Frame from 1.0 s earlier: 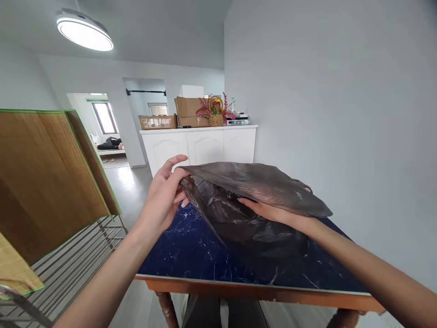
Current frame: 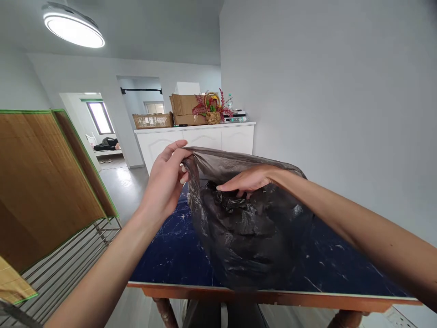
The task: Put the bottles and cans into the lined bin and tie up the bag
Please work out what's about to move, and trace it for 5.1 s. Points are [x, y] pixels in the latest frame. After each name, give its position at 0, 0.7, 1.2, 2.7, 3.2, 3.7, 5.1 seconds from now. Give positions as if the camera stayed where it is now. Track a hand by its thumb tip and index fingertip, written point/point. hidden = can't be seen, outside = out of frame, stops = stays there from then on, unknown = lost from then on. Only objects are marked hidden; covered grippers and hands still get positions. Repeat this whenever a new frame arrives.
large black bin liner: [249, 219] [253, 208] [243, 202] hidden hidden [304, 206] [304, 206]
grey plastic bin: hidden [238, 221] [238, 221] hidden hidden [328, 241] [328, 241]
small black plastic bag: hidden hidden [290, 184] [290, 184] [290, 184] [290, 184] [279, 184]
right hand: [219, 192]/[222, 185] [242, 167]/[231, 165] [255, 168]/[244, 175] unknown

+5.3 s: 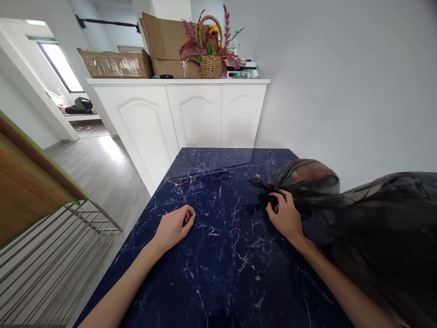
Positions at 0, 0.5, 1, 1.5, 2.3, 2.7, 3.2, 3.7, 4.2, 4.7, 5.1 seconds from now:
small black plastic bag: [300, 182] [224, 197] [222, 203] [224, 202] [228, 207] [228, 209] [216, 210] [207, 216] [209, 219] [217, 220] [222, 218]
left hand: [194, 217]/[193, 219] [213, 228]/[214, 215] [214, 228]/[214, 224] [195, 209]/[198, 204] [208, 216]/[213, 211] [209, 218]/[210, 220] [181, 200]/[189, 205] unknown
right hand: [269, 204]/[268, 197] [235, 238]/[224, 227] [234, 232]/[227, 218] [246, 221]/[242, 215] [242, 227]/[241, 227] [232, 245]/[233, 247] [235, 248]/[241, 247] [234, 263]/[233, 259] [232, 259]/[234, 259] [242, 257]/[234, 236] [238, 256]/[230, 240]

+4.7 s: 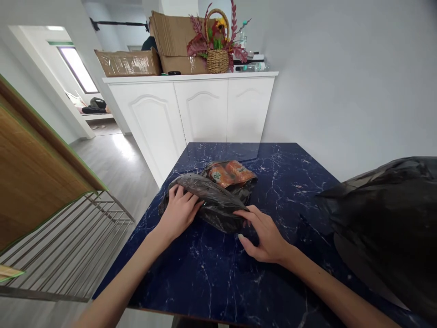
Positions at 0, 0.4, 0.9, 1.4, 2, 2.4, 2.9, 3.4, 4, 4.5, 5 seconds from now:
small black plastic bag: [217, 196] [220, 197] [215, 200] [208, 205] [208, 209] [213, 208] [212, 206] [216, 202] [209, 212] [208, 214] [210, 207]
clear bottle with teal cap: hidden [219, 215] [193, 198] [113, 188] [156, 183] [159, 180] stops
orange soda can: hidden hidden hidden hidden hidden hidden hidden hidden [127, 217] [152, 207] [147, 204]
left hand: [201, 202]/[201, 201] [211, 208]/[210, 193] [194, 200]/[182, 198] [66, 178]/[75, 160] [153, 165]/[151, 163] [175, 217]/[176, 200] [200, 215]/[199, 207] [208, 208]/[208, 192] [134, 206]/[111, 190] [162, 198]/[140, 187] [213, 236]/[221, 227]
right hand: [241, 234]/[233, 215] [237, 234]/[231, 220] [237, 228]/[231, 218] [241, 224]/[236, 213] [249, 220]/[246, 216] [246, 224]/[242, 217] [238, 233]/[231, 227] [244, 224]/[237, 214] [246, 221]/[241, 213] stops

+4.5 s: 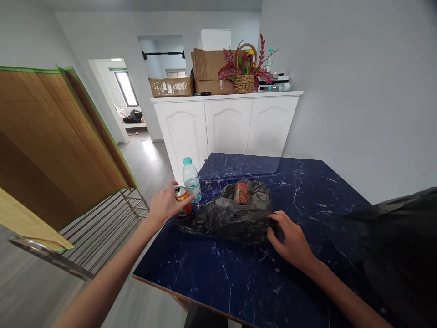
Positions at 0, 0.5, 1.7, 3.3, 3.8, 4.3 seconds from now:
small black plastic bag: [232, 214] [236, 208] [248, 201] [239, 211] [245, 209] [244, 211]
orange soda can: [242, 193] [242, 193] [238, 207] [169, 211] stops
left hand: [193, 196]/[175, 184] [238, 233]/[245, 227] [241, 216]/[232, 197] [173, 211]/[153, 213] [176, 215]/[156, 216] unknown
right hand: [269, 225]/[264, 219] [268, 226]/[264, 219] [272, 222]/[266, 208] [272, 224]/[267, 212] [285, 217]/[285, 206] [284, 218]/[284, 206]

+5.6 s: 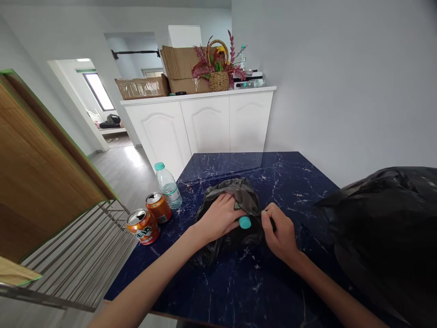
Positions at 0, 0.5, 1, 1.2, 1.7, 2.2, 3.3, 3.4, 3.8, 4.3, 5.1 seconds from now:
small black plastic bag: [229, 220] [228, 226] [220, 232] [221, 231] [236, 242] [223, 284] [231, 253] [235, 250] [231, 256] [236, 233] [231, 235]
clear bottle with teal cap: [239, 215] [138, 247] [115, 251] [122, 244] [116, 241] stops
left hand: [243, 221]/[246, 215] [90, 248]/[114, 226] [101, 232]/[112, 225] [114, 227]/[116, 219] [206, 253]/[199, 231] [163, 246]/[175, 252] [218, 236]/[217, 218] [218, 252]/[225, 228] outside/[236, 298] [198, 215]/[200, 202] [211, 234]/[219, 218]
right hand: [264, 213]/[269, 228] [267, 210]/[272, 225] [260, 216]/[269, 230] [257, 231]/[270, 243] [279, 273]/[274, 258] unknown

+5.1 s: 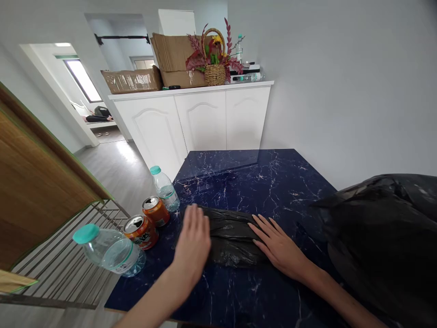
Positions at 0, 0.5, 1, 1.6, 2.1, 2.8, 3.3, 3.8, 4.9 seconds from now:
small black plastic bag: [231, 239] [232, 237] [236, 245] [229, 259] [229, 253] [229, 247] [233, 243] [247, 239] [307, 193]
left hand: [211, 239]/[218, 222] [206, 234]/[209, 218] [235, 257]/[241, 231] [234, 305]/[246, 302] [230, 292]/[236, 278] [223, 254]/[233, 233] [221, 243]/[226, 226] [243, 236]/[237, 228] [297, 187]/[303, 178]
right hand: [256, 243]/[247, 223] [262, 248]/[254, 227] [281, 257]/[280, 235] [241, 239]/[239, 227] [236, 271]/[225, 244] [242, 239]/[225, 229] [239, 230]/[241, 229] [264, 234]/[261, 228] unknown

